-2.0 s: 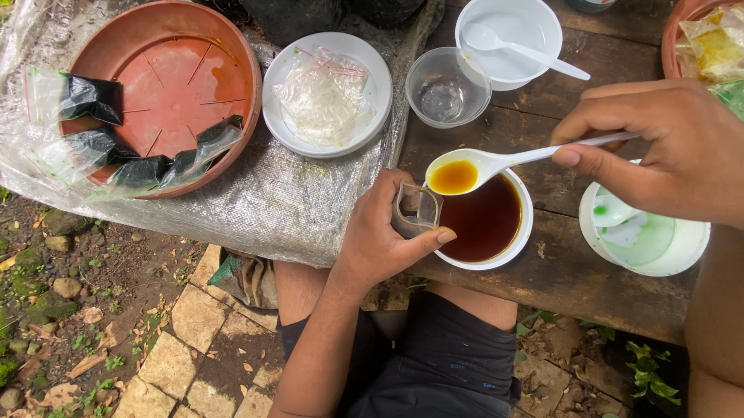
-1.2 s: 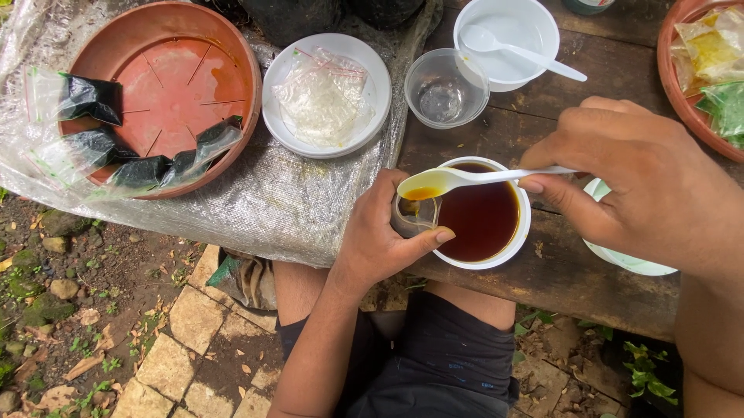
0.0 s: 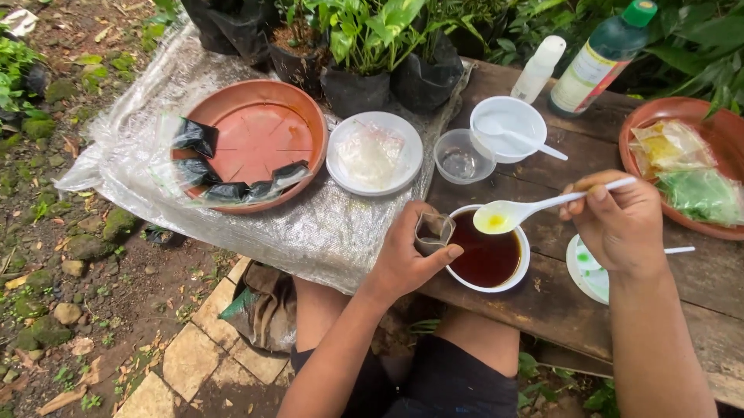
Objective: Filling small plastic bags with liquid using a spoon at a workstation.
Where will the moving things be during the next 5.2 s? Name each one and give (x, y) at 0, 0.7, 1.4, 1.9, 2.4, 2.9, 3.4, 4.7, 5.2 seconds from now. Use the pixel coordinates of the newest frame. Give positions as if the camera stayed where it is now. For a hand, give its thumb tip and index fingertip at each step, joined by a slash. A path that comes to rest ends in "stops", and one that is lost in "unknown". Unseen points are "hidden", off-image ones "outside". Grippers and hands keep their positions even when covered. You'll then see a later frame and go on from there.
white plastic spoon: (541, 206) (514, 210) (508, 211) (506, 220) (510, 226) (516, 223) (524, 218) (536, 208) (522, 212)
left hand: (458, 246)/(435, 224) (449, 232)/(433, 211) (453, 245)/(422, 214) (452, 239)/(432, 215) (455, 243)/(433, 219) (457, 247)/(434, 219) stops
right hand: (588, 195)/(577, 189) (550, 181)/(536, 182) (544, 185)/(529, 193) (538, 189)/(523, 201) (537, 193)/(525, 205) (547, 191)/(535, 202) (561, 185)/(553, 198) (599, 200)/(579, 205) (576, 178)/(554, 197)

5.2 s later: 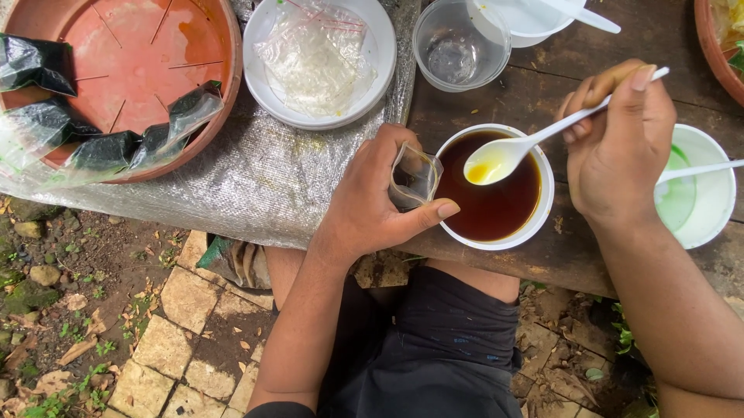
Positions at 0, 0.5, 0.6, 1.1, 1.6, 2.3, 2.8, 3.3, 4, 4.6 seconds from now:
white plastic spoon: (546, 131) (528, 137) (526, 139) (519, 161) (521, 170) (524, 173) (534, 161) (542, 139) (526, 176) (554, 141)
right hand: (648, 69)/(599, 102) (604, 78)/(566, 110) (599, 79)/(562, 112) (571, 92)/(541, 130) (557, 104)/(530, 143) (558, 105)/(535, 147) (596, 87)/(570, 123) (646, 100)/(607, 120) (637, 200)/(577, 187) (647, 64)/(605, 99)

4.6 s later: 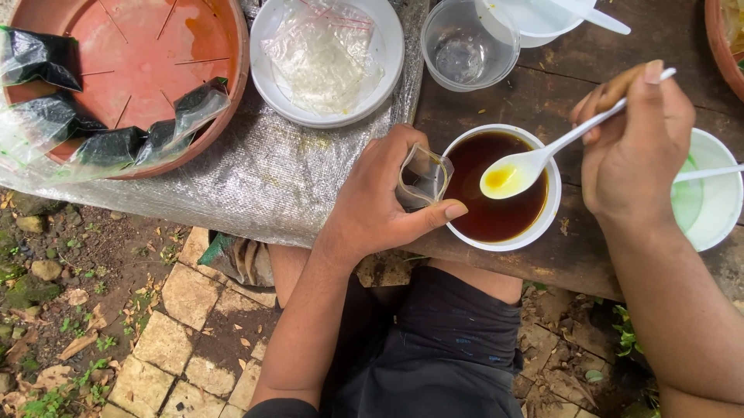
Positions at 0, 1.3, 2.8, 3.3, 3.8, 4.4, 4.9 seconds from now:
white plastic spoon: (561, 142) (534, 148) (552, 138) (538, 147) (531, 185) (573, 131) (539, 136)
right hand: (659, 65)/(615, 100) (602, 84)/(570, 109) (641, 79)/(607, 107) (648, 124)/(604, 137) (634, 187)/(584, 171) (695, 75)/(643, 94) (622, 71)/(584, 101)

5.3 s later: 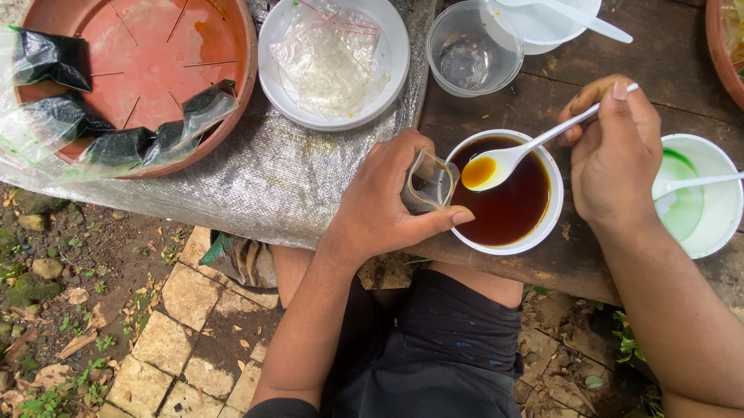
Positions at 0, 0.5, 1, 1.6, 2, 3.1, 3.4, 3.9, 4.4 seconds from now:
white plastic spoon: (537, 142) (544, 139) (566, 144) (539, 152) (535, 162) (569, 174) (541, 194) (542, 192) (530, 198)
right hand: (615, 83)/(580, 109) (627, 84)/(593, 108) (691, 99)/(639, 116) (659, 133)/(609, 139) (654, 146)/(599, 150) (631, 202)/(610, 186) (591, 229)/(570, 207) (591, 218)/(568, 203) (583, 221)/(557, 210)

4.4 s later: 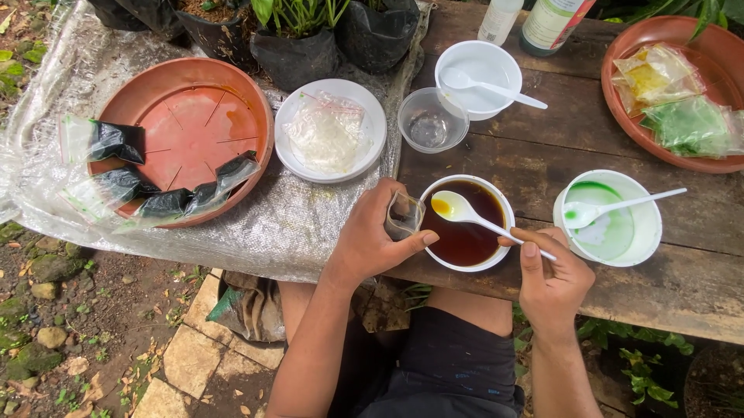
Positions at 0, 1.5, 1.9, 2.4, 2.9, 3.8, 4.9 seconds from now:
white plastic spoon: (488, 224) (503, 223) (469, 227) (454, 244) (505, 221) (499, 220) (485, 241)
right hand: (528, 238)/(510, 232) (553, 246)/(537, 231) (516, 258)/(504, 241) (499, 285)/(487, 268) (551, 251)/(536, 234) (547, 237)/(527, 231) (535, 245)/(509, 246)

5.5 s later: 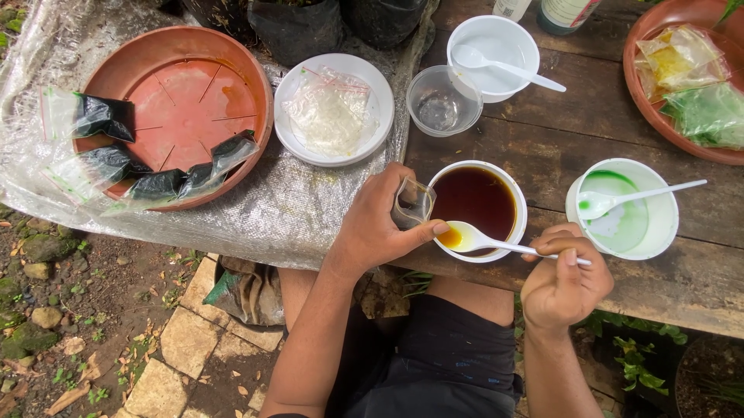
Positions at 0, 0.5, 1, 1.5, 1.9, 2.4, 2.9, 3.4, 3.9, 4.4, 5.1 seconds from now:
white plastic spoon: (507, 245) (521, 227) (495, 215) (474, 234) (507, 213) (512, 215) (513, 210) (509, 212) (504, 217) (498, 227) (504, 240)
right hand: (569, 247)/(537, 250) (583, 242)/(560, 239) (565, 245)/(539, 236) (535, 280)/(510, 262) (571, 248)/(550, 240) (567, 236)/(548, 231) (567, 230)/(546, 226) (565, 230)/(544, 226) (564, 231)/(541, 228) (559, 233)/(535, 232) (561, 242)/(536, 244)

